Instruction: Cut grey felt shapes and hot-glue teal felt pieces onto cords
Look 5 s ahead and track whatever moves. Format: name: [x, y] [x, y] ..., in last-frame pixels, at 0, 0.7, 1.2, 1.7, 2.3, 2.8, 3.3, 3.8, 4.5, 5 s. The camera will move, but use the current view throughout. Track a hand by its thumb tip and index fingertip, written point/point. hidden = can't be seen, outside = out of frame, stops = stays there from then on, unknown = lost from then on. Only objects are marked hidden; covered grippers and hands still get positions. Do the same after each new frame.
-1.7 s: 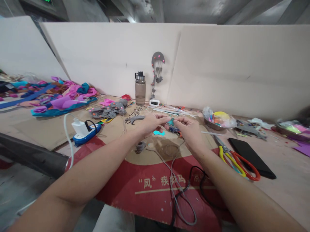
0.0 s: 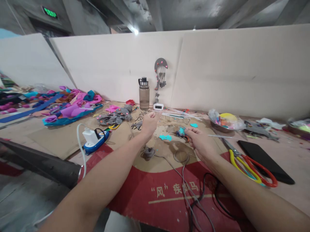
small teal and grey felt shape on a cord: [182, 131] [180, 133] [176, 134] [177, 132] [178, 132] [179, 132] [178, 133] [177, 134] [179, 133] [162, 117]
right hand: [182, 129]/[187, 133] [181, 131]/[184, 134] [179, 133]/[180, 135] [180, 132]/[181, 134] [181, 131]/[182, 133] [181, 131]/[181, 134] [180, 132]/[180, 135] [179, 132]/[179, 136] [181, 130]/[182, 135] [172, 137]/[171, 141]

